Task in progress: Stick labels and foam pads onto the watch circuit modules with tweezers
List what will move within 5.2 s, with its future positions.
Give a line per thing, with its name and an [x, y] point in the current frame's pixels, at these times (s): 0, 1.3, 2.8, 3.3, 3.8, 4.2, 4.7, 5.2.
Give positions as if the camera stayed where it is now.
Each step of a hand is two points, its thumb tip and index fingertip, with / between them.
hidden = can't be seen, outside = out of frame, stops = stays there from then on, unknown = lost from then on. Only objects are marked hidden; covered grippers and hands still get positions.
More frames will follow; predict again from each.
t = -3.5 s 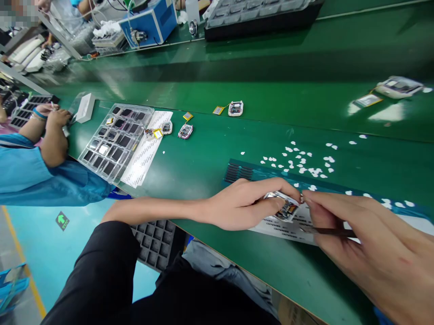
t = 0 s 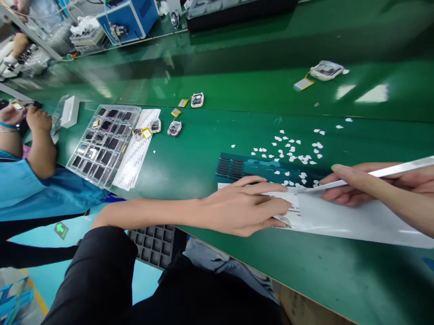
metal tweezers: [374, 174] [342, 187] hidden [312, 190] [314, 188] [312, 198] [361, 190] [358, 210]
white watch circuit module with battery: [282, 218] [279, 194] [274, 175] [246, 143] [251, 149] [255, 189] [255, 193] [240, 135]
left hand: [283, 224]/[276, 212] [281, 209]/[300, 183] [265, 176]/[284, 165] [246, 140]/[243, 139] [252, 145]/[253, 144] [263, 190]/[259, 192] [264, 197]/[257, 198] [234, 133]/[241, 138]
right hand: [331, 171]/[343, 191] [327, 174]/[306, 193] unknown

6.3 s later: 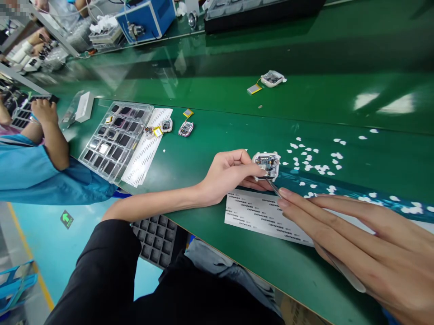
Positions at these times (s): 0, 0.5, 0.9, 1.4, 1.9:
metal tweezers: [317, 239] [331, 235] [337, 236] [349, 233] [342, 242]
white watch circuit module with battery: [267, 165] [271, 161] [271, 161] [272, 161] [238, 126]
left hand: [270, 170]/[251, 173] [280, 169]/[261, 167] [290, 169]/[260, 165] [282, 168]/[262, 165] [234, 125]/[232, 119]
right hand: [319, 239]/[291, 208] [315, 227]/[295, 201] [320, 230]/[301, 200] [318, 220]/[304, 200] [323, 232]/[305, 202]

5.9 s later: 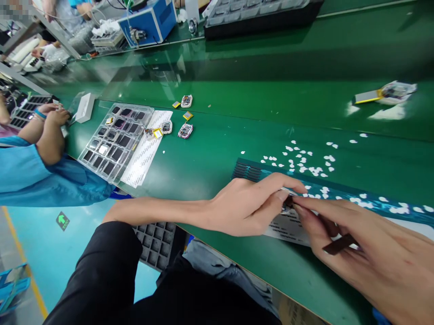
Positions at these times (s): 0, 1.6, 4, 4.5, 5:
metal tweezers: [338, 245] [315, 237] [370, 189] [371, 194] [371, 200]
white watch circuit module with battery: [289, 198] [275, 193] [296, 223] [297, 225] [286, 204]
left hand: [286, 196]/[300, 186] [275, 196]/[281, 185] [284, 224]/[293, 216] [292, 227]/[296, 222] [282, 210]/[306, 197]
right hand: [303, 211]/[298, 189] [312, 217]/[297, 188] [335, 194]/[316, 209] unknown

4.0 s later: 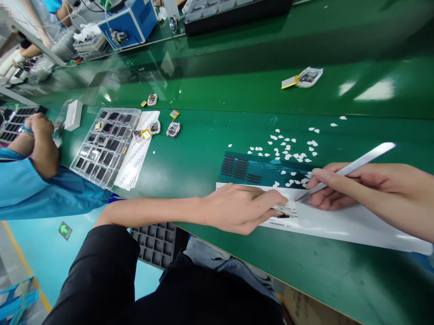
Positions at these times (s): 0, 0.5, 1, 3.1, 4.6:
metal tweezers: [346, 170] [345, 174] [343, 180] [345, 176] [344, 183]
white watch circuit module with battery: [283, 209] [284, 212] [271, 192] [249, 140] hidden
left hand: [271, 212]/[281, 203] [279, 213]/[283, 208] [268, 198]/[289, 183] [246, 144]/[257, 135] [262, 202]/[258, 200]

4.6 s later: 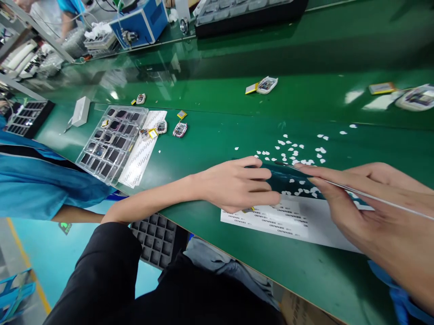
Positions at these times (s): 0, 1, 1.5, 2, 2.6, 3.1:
metal tweezers: [356, 191] [367, 202] [359, 200] [336, 224] [321, 245] [317, 243]
white watch circuit module with battery: hidden [270, 154] [236, 140] [251, 151] [251, 165] [251, 169]
left hand: [269, 206]/[265, 204] [269, 160]/[273, 165] [234, 140]/[241, 145] [262, 153]/[248, 157] [282, 174]/[240, 170] [288, 178]/[241, 173]
right hand: [318, 185]/[305, 164] [317, 189]/[312, 163] [314, 189]/[305, 162] [325, 219]/[302, 197] [312, 233]/[282, 200] [310, 236]/[277, 200]

